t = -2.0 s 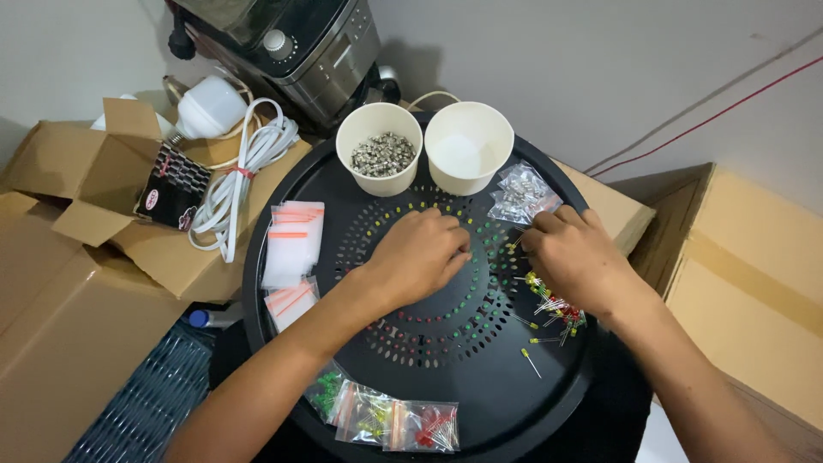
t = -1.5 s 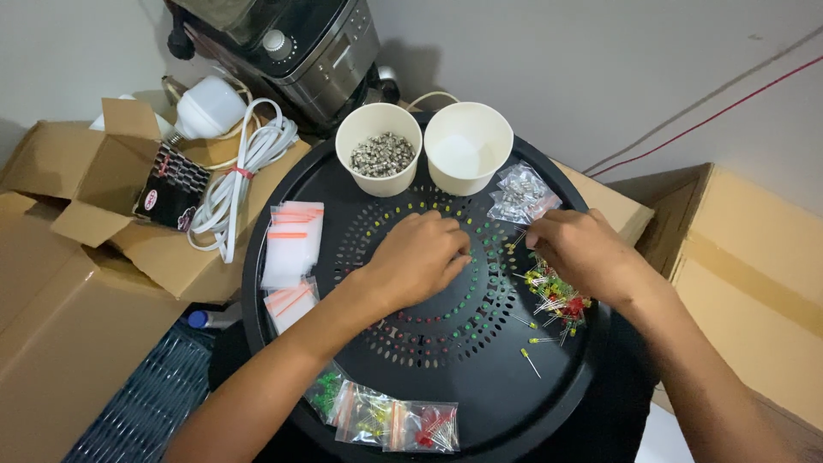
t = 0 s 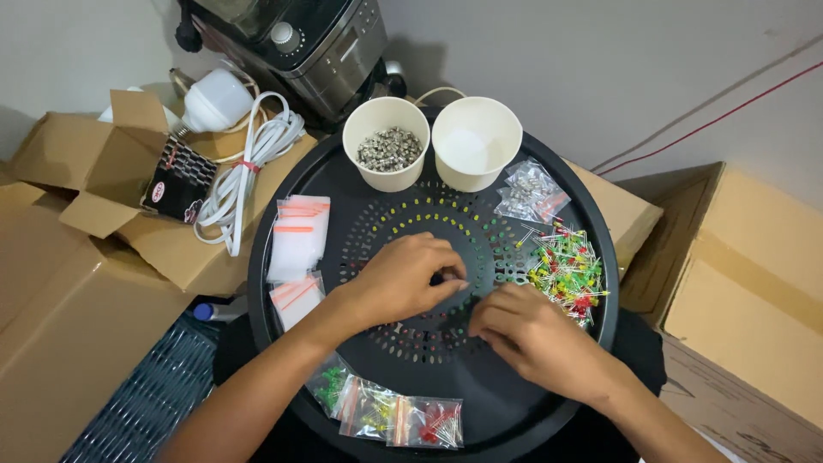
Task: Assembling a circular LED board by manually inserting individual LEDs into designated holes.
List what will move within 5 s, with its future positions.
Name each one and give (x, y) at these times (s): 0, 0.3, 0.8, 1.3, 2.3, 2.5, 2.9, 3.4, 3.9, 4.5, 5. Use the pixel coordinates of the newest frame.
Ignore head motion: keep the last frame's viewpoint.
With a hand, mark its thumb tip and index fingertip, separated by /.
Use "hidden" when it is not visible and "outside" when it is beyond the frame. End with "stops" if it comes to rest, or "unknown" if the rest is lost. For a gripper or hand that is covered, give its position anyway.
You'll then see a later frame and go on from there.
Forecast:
green LED: (471, 334) (465, 342) (458, 344) (457, 349) hidden hidden hidden hidden hidden hidden hidden
small yellow LED: hidden hidden hidden hidden hidden hidden hidden hidden (526, 261) (515, 229) (490, 199)
left hand: (464, 286)/(459, 284) (464, 287)/(459, 284) (463, 287)/(459, 285) (442, 251)/(439, 250) (387, 179)/(387, 175) (393, 180)/(392, 174) (395, 187)/(396, 163) (441, 232)/(437, 220) (432, 226)/(429, 219) stops
right hand: (480, 332)/(474, 339) (474, 338)/(469, 343) (473, 342)/(469, 349) (466, 354)/(463, 355) (493, 177)/(492, 172) (498, 179)/(493, 172) (503, 181)/(494, 159) (546, 282)/(544, 287) (540, 270)/(542, 269) (525, 228)/(514, 223) (499, 202)/(492, 199)

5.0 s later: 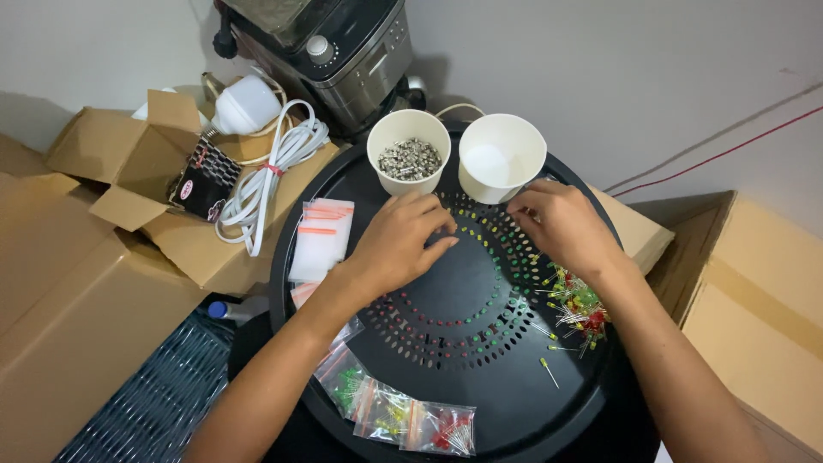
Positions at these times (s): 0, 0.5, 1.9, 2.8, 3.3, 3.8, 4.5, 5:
yellow LED: hidden hidden hidden hidden hidden (530, 242) (524, 216) (508, 216)
left hand: (451, 238)/(450, 232) (452, 241)/(452, 233) (517, 253)/(519, 248) (479, 204)/(480, 207) (482, 207)/(477, 220) (487, 208)/(479, 221) (501, 214)/(513, 217) (496, 211)/(499, 211)
right hand: (518, 215)/(511, 212) (518, 222)/(508, 221) (551, 257)/(553, 255) (538, 256)/(538, 254) (538, 253)/(537, 256) (541, 250)/(544, 249) (532, 228)/(535, 216) (514, 224)/(522, 208)

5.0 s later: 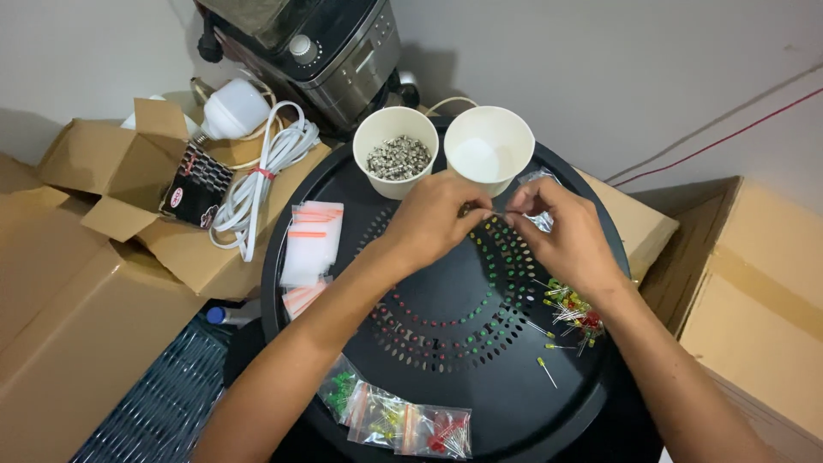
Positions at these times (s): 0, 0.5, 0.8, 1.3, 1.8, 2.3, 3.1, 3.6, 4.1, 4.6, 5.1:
yellow LED with long leads: (544, 367) (544, 367) (544, 367) (544, 367) (544, 367) (526, 317) (497, 234) hidden hidden hidden hidden
left hand: (486, 208)/(489, 209) (469, 204)/(461, 210) (459, 205)/(458, 210) (460, 214)/(459, 219) (454, 207)/(464, 210) (470, 190)/(477, 188) (478, 225)/(484, 222) (462, 177)/(453, 184) (450, 192)/(444, 190) (443, 194)/(437, 212) (445, 194)/(438, 213)
right hand: (506, 221)/(512, 205) (529, 224)/(531, 213) (555, 217)/(557, 205) (573, 242)/(562, 237) (545, 369)/(575, 356) (554, 366)/(551, 370) (506, 252)/(511, 248) (543, 238)/(543, 233) (561, 233)/(564, 238) (597, 235)/(586, 229) (594, 232)/(599, 253)

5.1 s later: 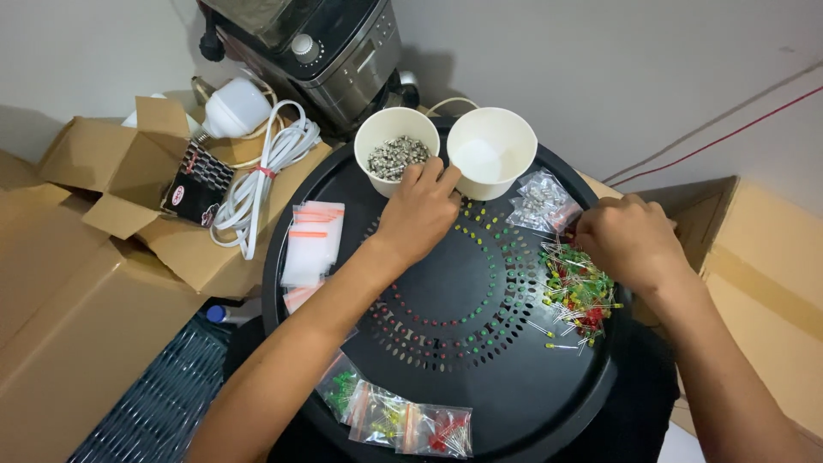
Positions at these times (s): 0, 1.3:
left hand: (446, 193)/(440, 212) (472, 210)/(474, 212)
right hand: (594, 232)/(600, 253) (587, 228)/(588, 224)

